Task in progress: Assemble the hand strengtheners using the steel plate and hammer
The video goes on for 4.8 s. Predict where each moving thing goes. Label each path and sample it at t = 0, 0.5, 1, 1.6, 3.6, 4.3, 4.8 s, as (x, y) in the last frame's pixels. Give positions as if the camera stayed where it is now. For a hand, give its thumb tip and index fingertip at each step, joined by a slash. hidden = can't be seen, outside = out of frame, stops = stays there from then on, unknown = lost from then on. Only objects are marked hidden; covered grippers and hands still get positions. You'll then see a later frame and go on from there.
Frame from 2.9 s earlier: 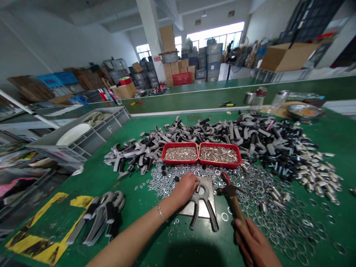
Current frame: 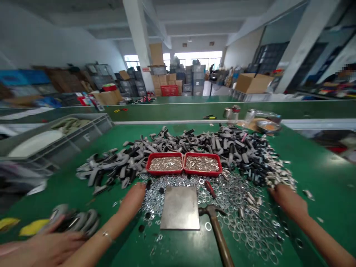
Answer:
gray and black hand strengthener: hidden hidden hidden hidden (150, 235) outside (164, 230)
steel coil spring: hidden (240, 201) (165, 264) (170, 249) (174, 228) (177, 244) (162, 218)
left hand: (137, 192)/(142, 192) (130, 195)/(134, 193) (123, 214)/(129, 209) (118, 208)/(120, 209) (155, 242)/(158, 227) outside/(188, 258) (169, 220)/(171, 226)
right hand: (269, 187)/(274, 193) (231, 210)/(232, 207) (167, 262)/(169, 259) (175, 245)/(175, 243) (169, 238)/(176, 226) (175, 252)/(177, 246) (197, 230)/(196, 230)

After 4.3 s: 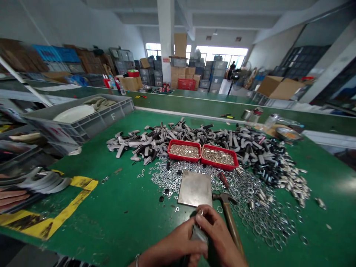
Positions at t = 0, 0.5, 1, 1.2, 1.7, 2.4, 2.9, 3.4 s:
gray and black hand strengthener: (199, 234) (190, 201) (194, 205) (193, 206) (198, 197) (201, 211) (201, 205) (195, 207)
steel coil spring: (200, 214) (188, 192) (191, 196) (190, 197) (194, 187) (198, 192) (200, 195) (193, 199)
left hand: (207, 243)/(207, 227) (195, 193)/(195, 200) (197, 199)/(195, 194) (200, 199)/(201, 197) (205, 188)/(204, 195) (207, 196)/(208, 202) (203, 201)/(202, 204) (195, 204)/(196, 207)
right hand: (200, 217)/(200, 215) (216, 208)/(214, 208) (203, 210)/(201, 209) (204, 219)/(200, 206) (276, 184)/(278, 186) (218, 221)/(213, 212) (209, 213)/(208, 222) (201, 222)/(201, 226)

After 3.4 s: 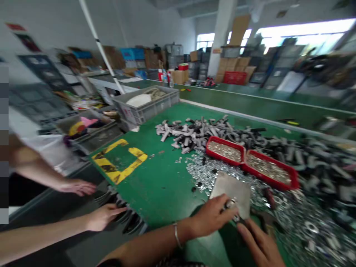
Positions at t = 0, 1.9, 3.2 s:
claw hammer with wooden handle: (269, 229) hidden (267, 210)
gray and black hand strengthener: (231, 212) (226, 194) (229, 196)
steel coil spring: (230, 203) (235, 192) hidden
left hand: (238, 210)/(236, 213) (260, 165)/(260, 165) (238, 191)/(234, 187)

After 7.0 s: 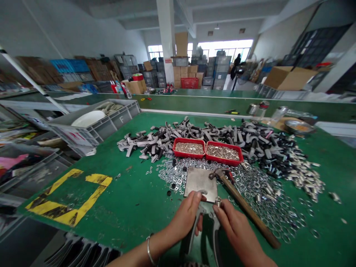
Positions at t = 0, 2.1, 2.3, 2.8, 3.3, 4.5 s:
claw hammer with wooden handle: (241, 203) (241, 203) (241, 203) hidden hidden (232, 194)
gray and black hand strengthener: (198, 217) (202, 189) (202, 189) (201, 188) (204, 191) (206, 189)
curved gray strengthener lever: (216, 234) (201, 201) (201, 201) (201, 201) (201, 201) hidden
right hand: (214, 209)/(214, 214) (223, 153)/(222, 152) (217, 167)/(217, 170) (211, 176)/(211, 180) (211, 176)/(211, 178) (233, 197)/(233, 205)

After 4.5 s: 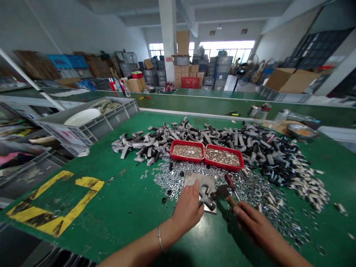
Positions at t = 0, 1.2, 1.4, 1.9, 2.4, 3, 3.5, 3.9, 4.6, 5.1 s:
claw hammer with wooden handle: (232, 202) (246, 217) (246, 217) (246, 217) (246, 217) (246, 217) (246, 217) (246, 217) (242, 208) (239, 197)
gray and black hand strengthener: (204, 197) (196, 194) (196, 194) (196, 194) (196, 194) (197, 195) (195, 194) (192, 193) stops
left hand: (202, 202)/(199, 179) (182, 154)/(184, 154) (180, 149)/(181, 150) (181, 148)/(182, 149) (187, 181)/(189, 180) (195, 188)/(193, 189) (193, 189)/(196, 189) (185, 170)/(190, 171) unknown
right hand: (233, 208)/(233, 216) (222, 170)/(227, 172) (206, 157)/(207, 160) (197, 150)/(197, 150) (208, 184)/(211, 188) (201, 188)/(201, 192) (197, 189)/(196, 191) (197, 188)/(195, 192) (235, 202)/(233, 198) (235, 208)/(236, 209)

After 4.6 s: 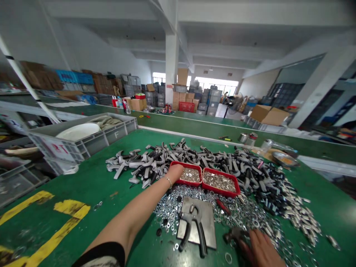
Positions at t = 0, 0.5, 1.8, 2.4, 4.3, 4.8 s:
claw hammer with wooden handle: (244, 248) (239, 233) (229, 232) (219, 214) (238, 261) (238, 261)
gray and black hand strengthener: (193, 224) (193, 224) (196, 225) (196, 224) hidden (109, 243)
steel coil spring: (192, 209) (192, 209) (194, 211) (193, 211) hidden (114, 225)
steel coil spring: hidden hidden hidden hidden (331, 262) outside
right hand: (237, 239)/(235, 233) (238, 247)/(239, 248) (224, 233)/(223, 242) (219, 217)/(216, 224) (326, 246)/(325, 250) unknown

